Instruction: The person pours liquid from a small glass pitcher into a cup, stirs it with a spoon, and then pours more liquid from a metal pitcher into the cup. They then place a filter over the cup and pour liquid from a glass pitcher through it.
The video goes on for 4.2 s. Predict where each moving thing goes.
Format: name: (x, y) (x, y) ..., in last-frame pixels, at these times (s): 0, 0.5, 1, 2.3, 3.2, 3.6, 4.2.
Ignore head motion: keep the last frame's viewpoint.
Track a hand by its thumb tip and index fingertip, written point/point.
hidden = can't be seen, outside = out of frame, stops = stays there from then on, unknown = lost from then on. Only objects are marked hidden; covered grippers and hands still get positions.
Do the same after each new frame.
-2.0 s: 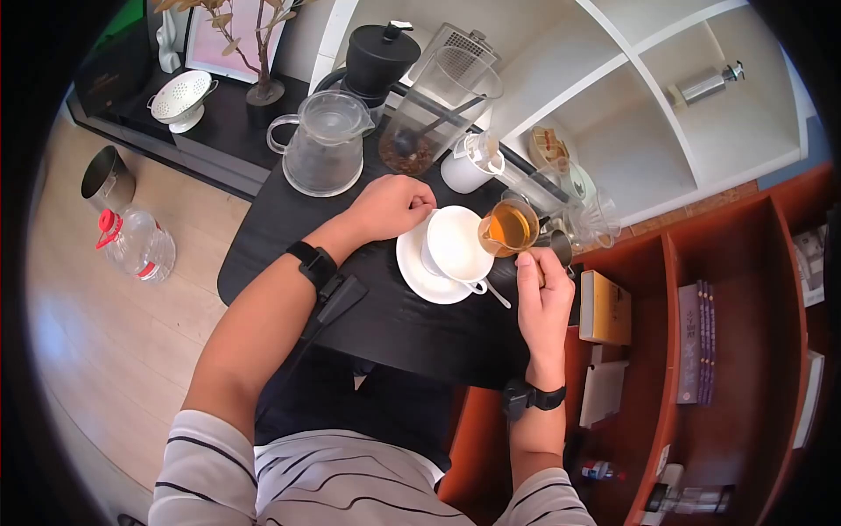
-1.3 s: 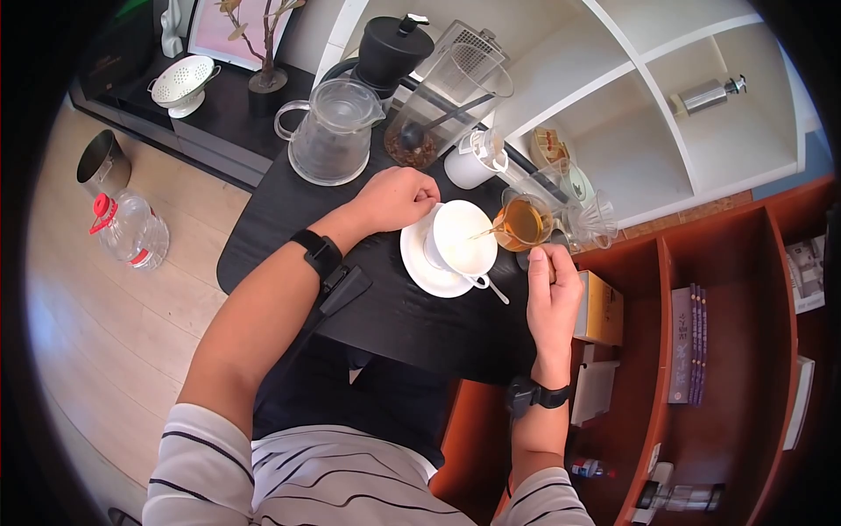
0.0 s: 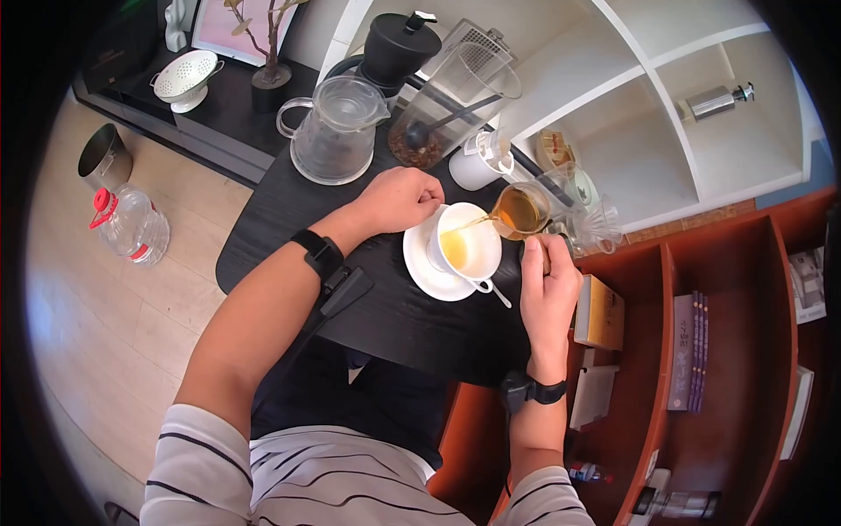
small glass pitcher with wooden handle: (520, 212) (520, 198) (527, 203) (520, 252) (516, 199) (538, 216) (527, 251)
right hand: (530, 240)/(532, 243) (530, 221)/(532, 229) (535, 226)/(537, 235) (526, 281)/(532, 281) (523, 226)/(531, 231) (542, 242)/(550, 248) (534, 280)/(543, 280)

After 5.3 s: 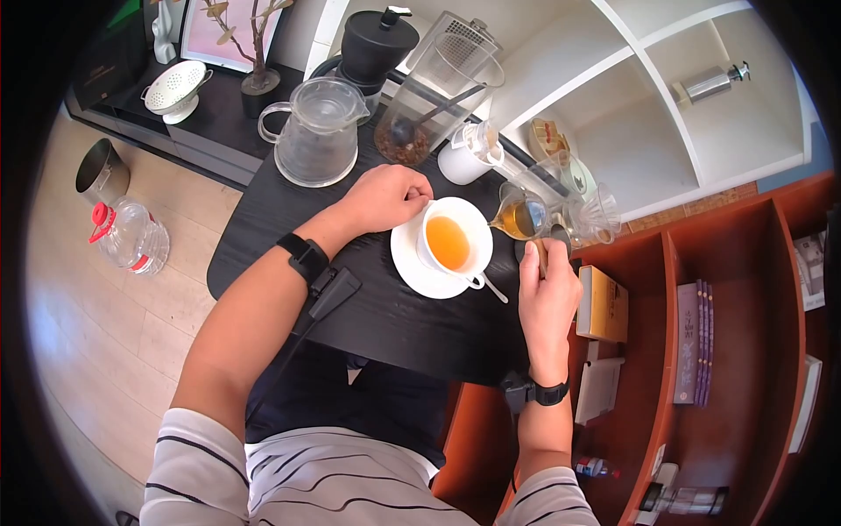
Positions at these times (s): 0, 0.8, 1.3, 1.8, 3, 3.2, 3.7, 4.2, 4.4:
small glass pitcher with wooden handle: (522, 216) (519, 213) (523, 229) (507, 235) (520, 230) (514, 239) (514, 244) (523, 227) (522, 214)
right hand: (529, 246)/(539, 247) (526, 244)/(532, 243) (535, 249)/(519, 260) (517, 249)/(505, 261) (538, 264)/(520, 269) (533, 273)/(519, 272) (532, 281)/(527, 275) (540, 264)/(536, 260) (539, 251)/(536, 247)

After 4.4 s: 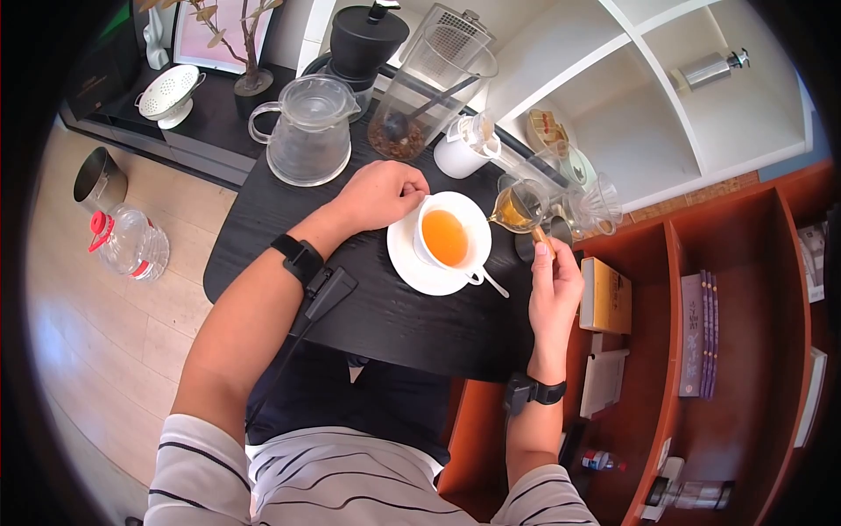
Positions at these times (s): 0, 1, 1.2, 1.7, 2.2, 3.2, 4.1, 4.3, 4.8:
small glass pitcher with wooden handle: (520, 206) (491, 223) (514, 221) (513, 211) (504, 214) (492, 206) stops
right hand: (539, 244)/(536, 240) (515, 263)/(520, 253) (531, 263)/(538, 254) (532, 256)/(542, 242) (527, 239)/(509, 250) (531, 248)/(532, 261) (538, 253)/(532, 264) (539, 252)/(534, 265) (531, 257)/(532, 266)

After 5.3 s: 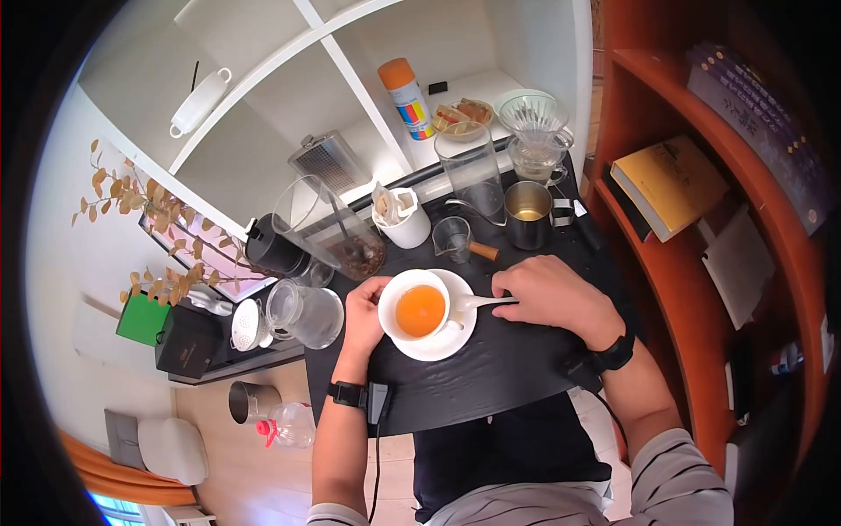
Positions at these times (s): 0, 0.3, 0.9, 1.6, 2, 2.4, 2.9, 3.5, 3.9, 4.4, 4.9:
white spoon: (485, 301) (484, 300) (428, 290) (419, 279) (424, 298) (412, 276) (419, 284) (405, 289) (411, 285) (423, 291) (440, 282)
right hand: (501, 309)/(507, 297) (506, 305)/(510, 299) (443, 282)/(447, 274) (415, 256)/(414, 262) (433, 262)/(428, 270) (434, 234)/(428, 241) (427, 255)/(426, 258) (426, 253)/(419, 260) (427, 258)/(420, 259) (434, 259)/(429, 273) (453, 222)/(446, 247)

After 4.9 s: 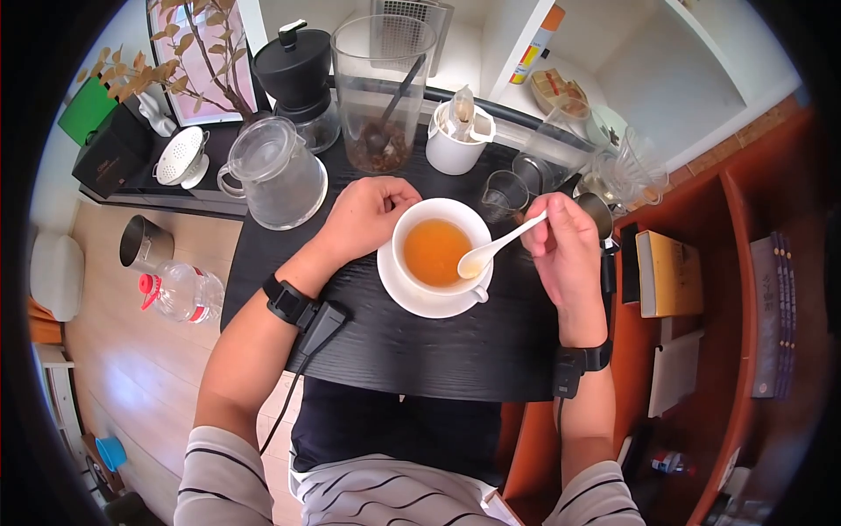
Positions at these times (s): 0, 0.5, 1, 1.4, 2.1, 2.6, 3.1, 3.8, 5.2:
white spoon: (501, 243) (497, 224) (475, 253) (466, 251) (466, 247) (465, 253) (472, 247) (465, 239) (498, 214)
right hand: (556, 195)/(528, 211) (565, 217)/(536, 217) (510, 245)/(498, 236) (507, 238)/(502, 246) (522, 226)/(505, 251) (515, 236)/(505, 257) (523, 242)/(515, 261) (521, 236)/(509, 256) (562, 232)/(538, 248)

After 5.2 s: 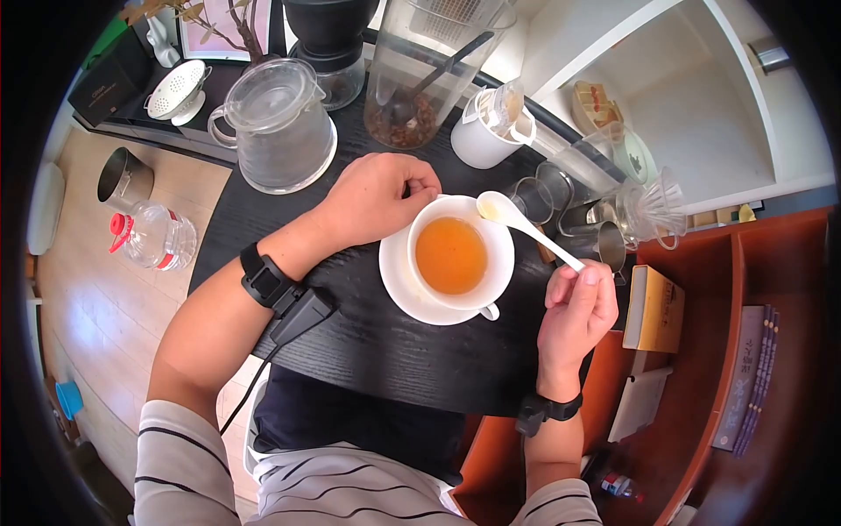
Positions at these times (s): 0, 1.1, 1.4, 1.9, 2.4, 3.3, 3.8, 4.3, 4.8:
white spoon: (528, 229) (477, 267) (513, 241) (515, 225) (483, 256) (515, 225) (504, 236) (480, 270) (500, 281)
right hand: (592, 266)/(562, 274) (545, 257)/(522, 281) (582, 257)/(553, 275) (571, 267)/(552, 262) (529, 272)/(523, 274) (580, 253)/(548, 253) (551, 273)/(543, 259) (545, 262)/(525, 280) (578, 270)/(552, 292)

